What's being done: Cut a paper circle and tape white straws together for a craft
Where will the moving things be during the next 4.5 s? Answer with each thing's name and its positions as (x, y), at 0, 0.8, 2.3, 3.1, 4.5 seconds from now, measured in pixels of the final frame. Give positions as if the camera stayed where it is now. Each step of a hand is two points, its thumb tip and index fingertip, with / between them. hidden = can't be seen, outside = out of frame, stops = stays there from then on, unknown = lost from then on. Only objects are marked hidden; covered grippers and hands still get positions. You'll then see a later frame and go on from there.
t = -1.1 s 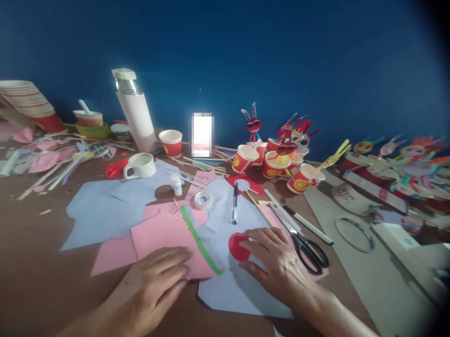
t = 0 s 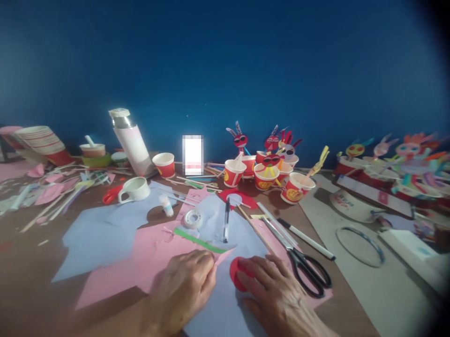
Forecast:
pink paper with green strip: (188, 262) (201, 263) (196, 263) (198, 265) (205, 259)
red paper circle: (240, 273) (244, 281) (254, 277) stops
small white glue stick: (166, 205) (166, 205) (166, 205) (166, 205) (228, 267)
left hand: (211, 265)/(212, 278) (222, 310)/(225, 286) (218, 306)/(223, 285) (198, 277)/(205, 267) (230, 275)/(231, 271)
right hand: (242, 293)/(237, 277) (244, 291)/(240, 283) (237, 291)/(234, 270) (242, 242)/(234, 238) (260, 237)/(255, 238)

